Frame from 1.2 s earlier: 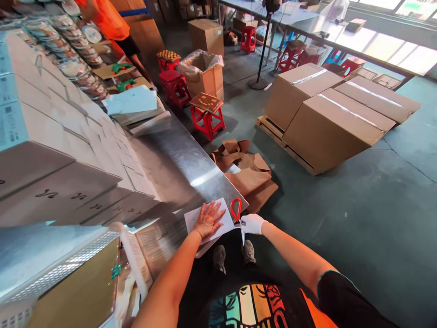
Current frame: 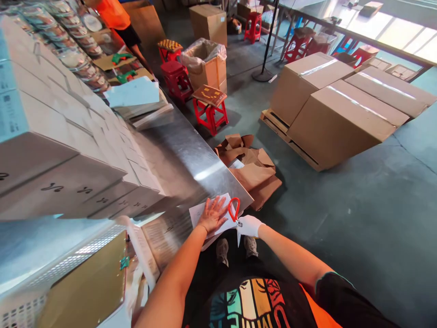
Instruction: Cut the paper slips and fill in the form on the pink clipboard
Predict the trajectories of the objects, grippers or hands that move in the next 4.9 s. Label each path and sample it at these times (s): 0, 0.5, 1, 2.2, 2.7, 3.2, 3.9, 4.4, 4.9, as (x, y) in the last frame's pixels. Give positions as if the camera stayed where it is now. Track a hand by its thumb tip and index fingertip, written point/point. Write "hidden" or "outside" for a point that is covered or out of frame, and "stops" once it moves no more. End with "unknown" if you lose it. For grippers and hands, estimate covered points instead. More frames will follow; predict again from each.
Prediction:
red and yellow handled scissors: (238, 221) (234, 227) (236, 228) (222, 235) (232, 241) (221, 207) (74, 308) outside (58, 318)
pink clipboard with green clip: (89, 284) (89, 284) (89, 284) (89, 284) (89, 284) (89, 284) (89, 284) (89, 275) (90, 262)
printed paper form slip: (214, 216) (214, 216) (214, 218) (217, 218) (216, 218) (199, 230) stops
left hand: (225, 218)/(230, 205) (225, 217)/(230, 205) (217, 214)/(224, 203) (213, 216)/(220, 206) (213, 217)/(219, 205) (206, 241)/(216, 227) outside outside outside
right hand: (236, 229)/(240, 229) (232, 234)/(236, 238) (234, 235)/(236, 237) (218, 243)/(224, 250) (227, 246)/(232, 252) (211, 220)/(209, 221) outside unknown

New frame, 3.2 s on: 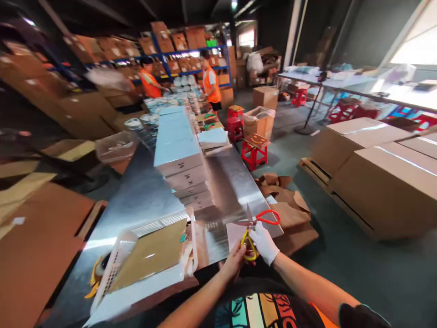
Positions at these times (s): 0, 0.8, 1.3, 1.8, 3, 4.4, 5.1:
red and yellow handled scissors: (253, 228) (160, 253) (83, 279) (143, 261) stops
pink clipboard with green clip: (152, 254) (152, 254) (163, 242) (176, 227) (149, 247) hidden (196, 230)
printed paper form slip: (239, 239) (239, 239) (239, 239) (239, 239) (245, 232) (177, 221) (181, 225)
black pen: hidden hidden hidden hidden (184, 194) hidden (207, 185)
left hand: (243, 243)/(249, 240) (125, 274)/(144, 275) (38, 297)/(67, 294) (116, 255)/(94, 244) (145, 249)/(134, 257) unknown
right hand: (248, 230)/(246, 232) (166, 278)/(158, 273) unknown

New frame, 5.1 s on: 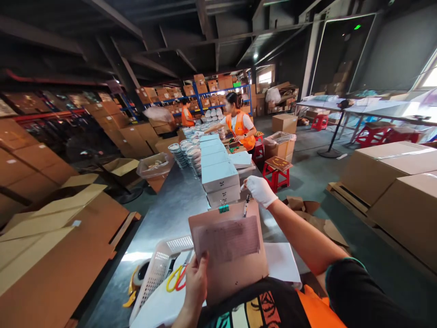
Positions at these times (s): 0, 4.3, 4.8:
pink clipboard with green clip: (229, 251) hidden (255, 251)
printed paper form slip: (227, 240) hidden (246, 236)
white paper slip: (281, 262) hidden (272, 246)
black pen: (247, 204) hidden (274, 248)

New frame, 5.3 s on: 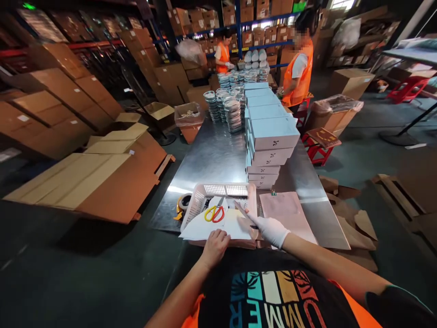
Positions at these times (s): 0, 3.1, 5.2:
white paper slip: (246, 213) (231, 209) (224, 222)
left hand: (226, 238)/(229, 238) (214, 232)/(214, 228) (221, 207)/(220, 209)
right hand: (261, 228)/(246, 212) (245, 216)/(241, 211) unknown

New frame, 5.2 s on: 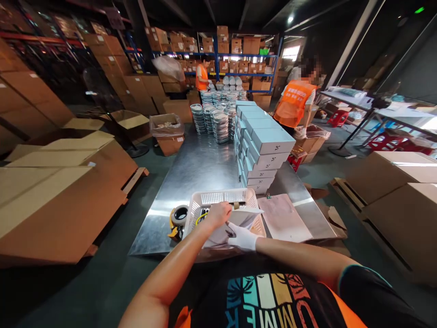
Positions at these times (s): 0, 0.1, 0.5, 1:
white paper slip: (234, 227) (232, 228) (257, 216) (241, 223)
left hand: (230, 211)/(229, 214) (229, 212)/(228, 214) (258, 223)/(255, 216) (264, 218)/(261, 219)

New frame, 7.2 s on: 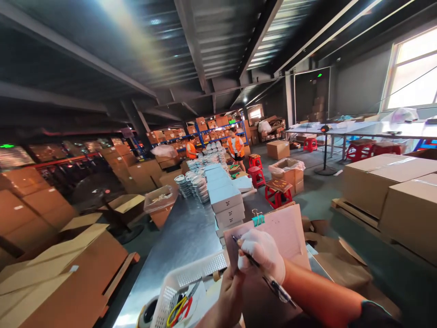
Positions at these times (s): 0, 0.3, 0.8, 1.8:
pink clipboard with green clip: (270, 257) (271, 255) (257, 254) (253, 243)
printed paper form slip: (272, 236) (274, 235) (253, 233) (254, 224)
black pen: (265, 272) (266, 271) (296, 256) (252, 257)
left hand: (242, 264)/(253, 264) (242, 260)/(252, 260) (225, 246)/(228, 245) (228, 236)/(237, 242)
right hand: (244, 254)/(240, 255) (246, 251)/(242, 252) (271, 239)/(266, 232) (231, 242)/(227, 241)

